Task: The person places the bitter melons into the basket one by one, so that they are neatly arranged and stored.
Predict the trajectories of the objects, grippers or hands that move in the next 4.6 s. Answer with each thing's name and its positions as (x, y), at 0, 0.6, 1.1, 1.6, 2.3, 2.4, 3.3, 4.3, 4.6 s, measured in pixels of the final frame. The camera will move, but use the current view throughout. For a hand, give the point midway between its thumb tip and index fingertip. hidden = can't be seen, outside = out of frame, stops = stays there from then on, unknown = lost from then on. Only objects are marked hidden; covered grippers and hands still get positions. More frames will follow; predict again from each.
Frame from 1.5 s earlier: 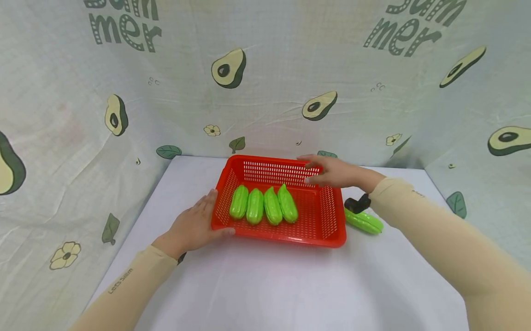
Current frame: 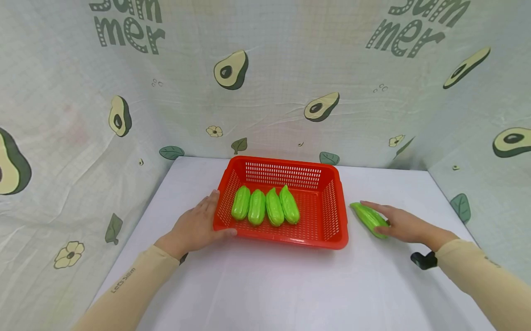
green bitter melon: (371, 220) (375, 218) (381, 211) (380, 180) (333, 167) (327, 171) (308, 198) (307, 207) (307, 208)
right hand: (371, 220) (373, 225) (379, 214) (380, 182) (333, 171) (326, 174) (306, 202) (304, 212) (304, 214)

